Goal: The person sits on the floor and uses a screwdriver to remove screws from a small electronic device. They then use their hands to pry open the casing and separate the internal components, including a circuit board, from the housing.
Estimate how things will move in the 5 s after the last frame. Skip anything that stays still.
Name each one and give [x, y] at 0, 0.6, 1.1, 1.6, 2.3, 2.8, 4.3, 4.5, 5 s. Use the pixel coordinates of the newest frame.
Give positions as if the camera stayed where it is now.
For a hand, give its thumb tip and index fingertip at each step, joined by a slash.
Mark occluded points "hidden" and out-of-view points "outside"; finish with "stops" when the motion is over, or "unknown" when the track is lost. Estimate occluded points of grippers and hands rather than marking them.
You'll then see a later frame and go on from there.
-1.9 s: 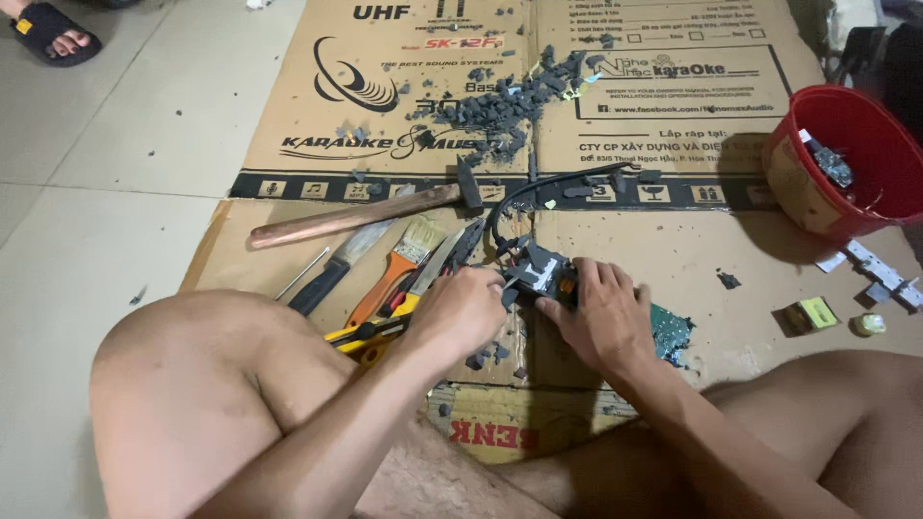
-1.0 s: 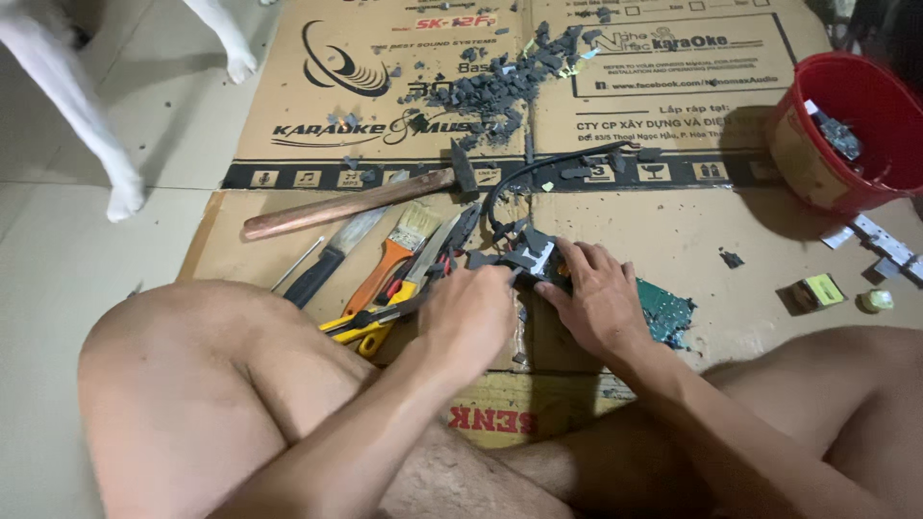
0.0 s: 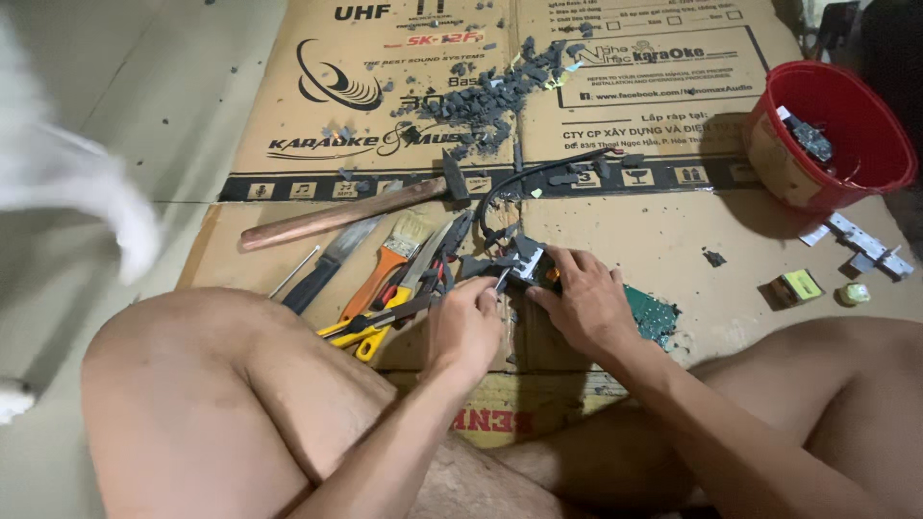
power supply circuit board with black cable: [577, 287] [577, 290] [579, 299] [579, 300] [584, 303] [589, 309] [576, 304] [588, 307] [579, 300]
left hand: [492, 301]/[506, 294] [482, 293]/[492, 289] [489, 310]/[489, 298] [480, 297]/[484, 307] [506, 265]/[505, 274] [572, 300]/[567, 282] [552, 299]/[549, 286] [521, 267]/[518, 280] [494, 277]/[496, 282]
right hand: [533, 288]/[546, 249] [535, 294]/[548, 254] [537, 301]/[548, 260] [534, 304]/[548, 260] [531, 305]/[544, 263] [550, 307]/[550, 271] [555, 300]/[555, 276] [541, 309]/[550, 269] [531, 309]/[549, 263]

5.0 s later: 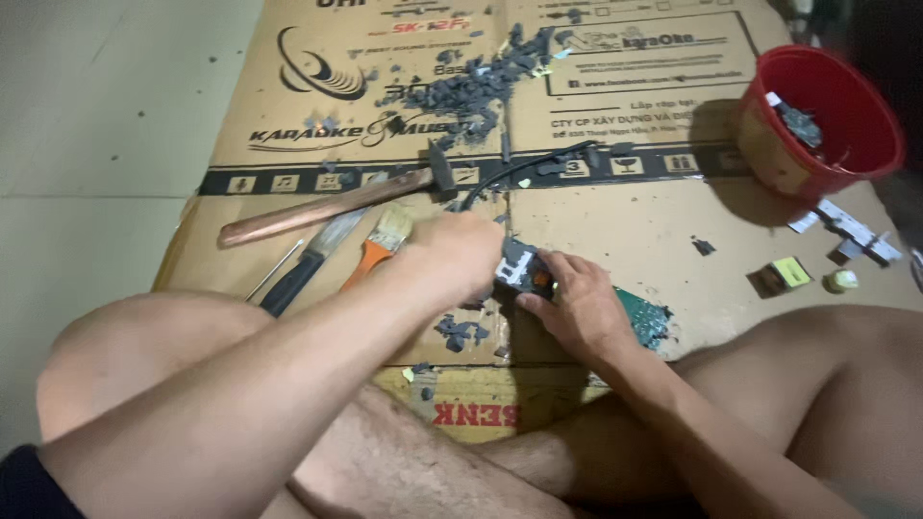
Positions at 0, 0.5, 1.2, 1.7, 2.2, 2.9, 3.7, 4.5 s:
power supply circuit board with black cable: [568, 290] [578, 295] [563, 289] [567, 291] [570, 303] [571, 309] [567, 304] [566, 303]
metal-shaft screwdriver: hidden hidden [479, 270] [485, 266] [463, 280] [486, 308] [496, 299] [495, 291]
left hand: [482, 268]/[484, 273] [546, 248]/[543, 248] [460, 293]/[470, 293] [461, 289]/[466, 292] [456, 311]/[459, 330] [471, 352]/[496, 333] [498, 330]/[504, 315] [495, 319]/[503, 313]
right hand: [520, 300]/[538, 252] [524, 300]/[543, 273] [520, 302]/[538, 255] [524, 303]/[541, 253] [530, 319]/[543, 269] [516, 319]/[535, 271] [524, 313]/[534, 267] [522, 311]/[534, 266]

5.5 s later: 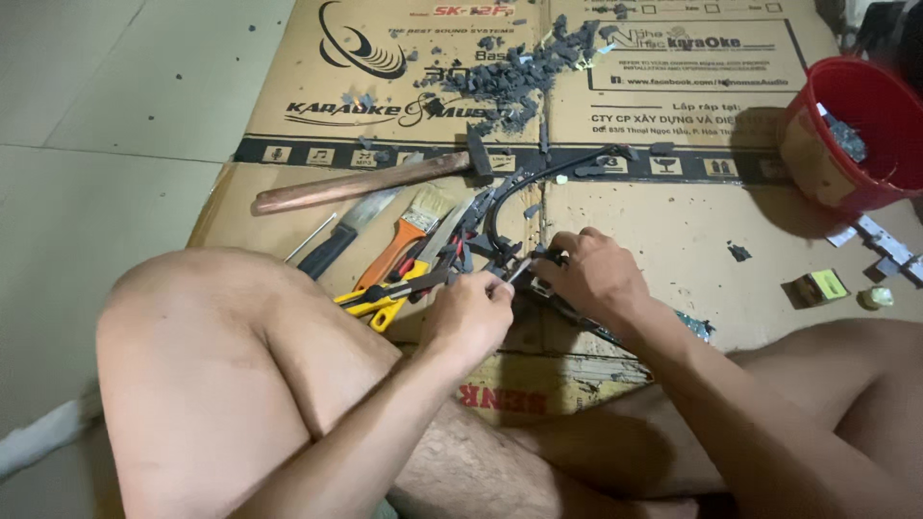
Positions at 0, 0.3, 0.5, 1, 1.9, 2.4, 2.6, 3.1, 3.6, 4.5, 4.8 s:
metal-shaft screwdriver: [513, 275] [515, 288] [511, 298] [533, 289] [538, 287] [538, 280] [541, 271] [532, 281] [521, 291] [518, 290] [512, 282]
left hand: [503, 293]/[511, 297] [510, 306]/[511, 306] [512, 311]/[509, 307] [524, 313]/[535, 298] [535, 316]/[547, 306] [532, 316]/[547, 296] [538, 303]/[552, 286] [557, 298]/[570, 290] [509, 315]/[521, 303] [509, 311]/[520, 305] [508, 298]/[514, 293]
right hand: [538, 265]/[552, 258] [547, 265]/[557, 260] [563, 270]/[561, 258] [544, 303]/[579, 258] [549, 299]/[570, 263] [550, 300]/[571, 263] [549, 300]/[570, 262] [559, 300]/[573, 262] [545, 275]/[553, 258] [549, 307]/[585, 263] [568, 318]/[576, 268]

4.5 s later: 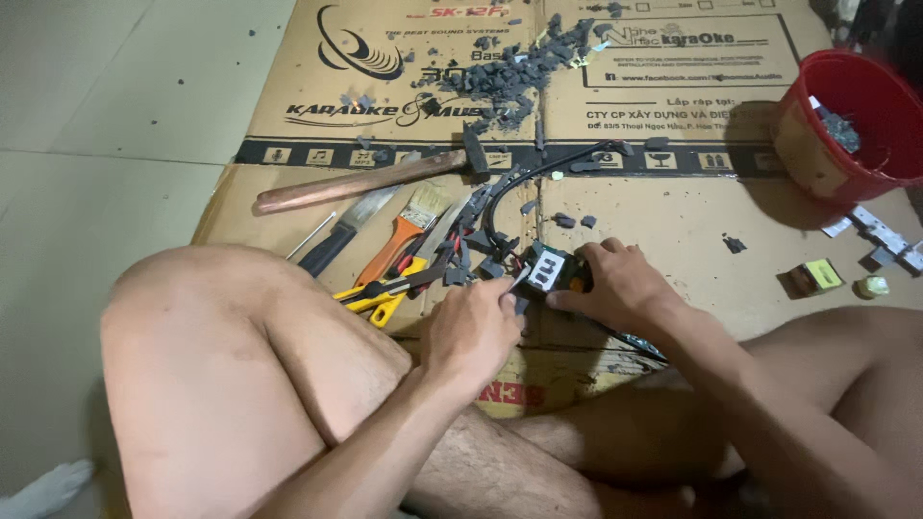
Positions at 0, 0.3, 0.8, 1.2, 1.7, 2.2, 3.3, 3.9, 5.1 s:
power supply circuit board with black cable: [591, 297] [594, 297] [596, 254] [594, 253] [568, 242] stops
left hand: [507, 302]/[519, 296] [506, 289]/[512, 284] [503, 294]/[512, 290] [508, 297]/[518, 294] [515, 308]/[528, 317] [522, 310]/[523, 312] [514, 318]/[518, 325] [515, 326]/[519, 330] [503, 311]/[515, 326]
right hand: [548, 298]/[583, 255] [567, 310]/[575, 260] [612, 265]/[617, 256] [551, 297]/[607, 245] [554, 297]/[592, 246] [544, 290]/[586, 255] [550, 286]/[584, 249] stops

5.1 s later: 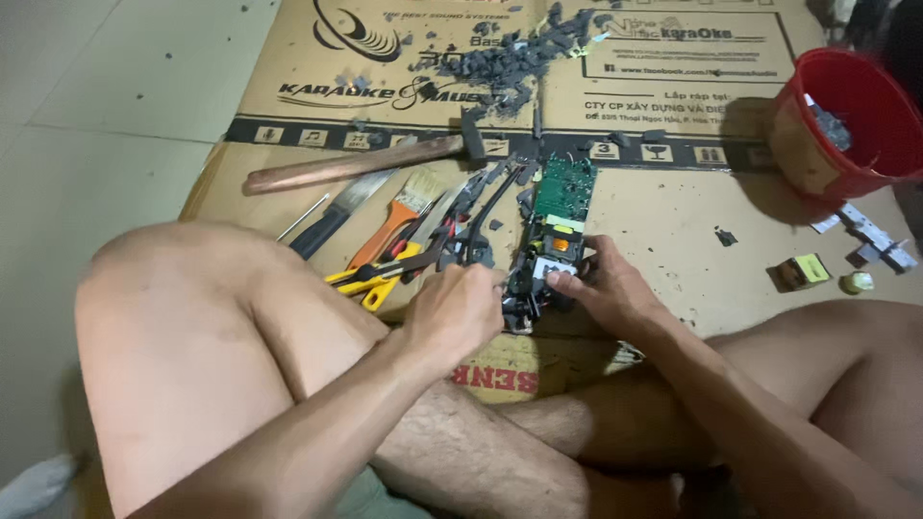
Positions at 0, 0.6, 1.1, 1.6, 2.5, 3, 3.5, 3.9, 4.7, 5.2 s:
left hand: [494, 301]/[505, 316] [498, 332]/[503, 330] [488, 331]/[507, 303] [498, 301]/[502, 300] [506, 309]/[517, 312] [520, 330]/[521, 333] [504, 301]/[518, 297] [499, 283]/[517, 288] [521, 258]/[522, 271] [587, 285]/[581, 296]
right hand: [542, 275]/[577, 245] [545, 278]/[582, 246] [545, 276]/[581, 247] [547, 279]/[580, 248] [544, 279]/[580, 250] [543, 279]/[581, 248] [542, 281]/[575, 247] [543, 278]/[577, 246] [546, 281]/[579, 247] [572, 283]/[576, 241]

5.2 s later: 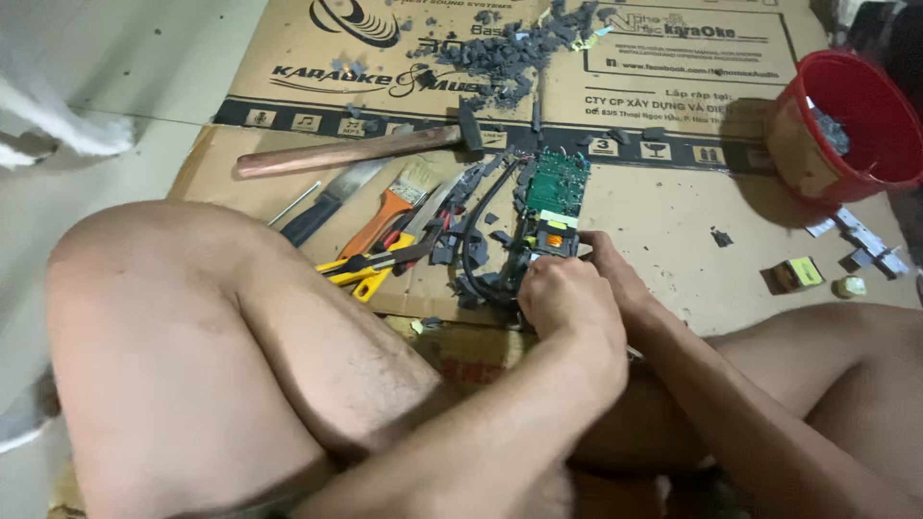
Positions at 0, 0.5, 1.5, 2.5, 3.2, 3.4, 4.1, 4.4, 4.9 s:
metal-shaft screwdriver: hidden [517, 262] hidden [518, 274] [508, 264] [506, 264] [552, 259] stops
left hand: [583, 279]/[576, 291] [498, 274]/[503, 287] [494, 309]/[494, 309] [501, 299]/[516, 293] [494, 285]/[495, 293] [497, 282]/[501, 290] [529, 260]/[531, 270] [564, 276]/[561, 278] [543, 279]/[531, 287]
right hand: [568, 276]/[574, 234] [541, 274]/[576, 241] [539, 272]/[570, 237] [545, 269]/[576, 241] [520, 265]/[581, 249] [548, 271]/[600, 245] [554, 284]/[600, 252] [561, 289]/[597, 265] [553, 281]/[594, 255]

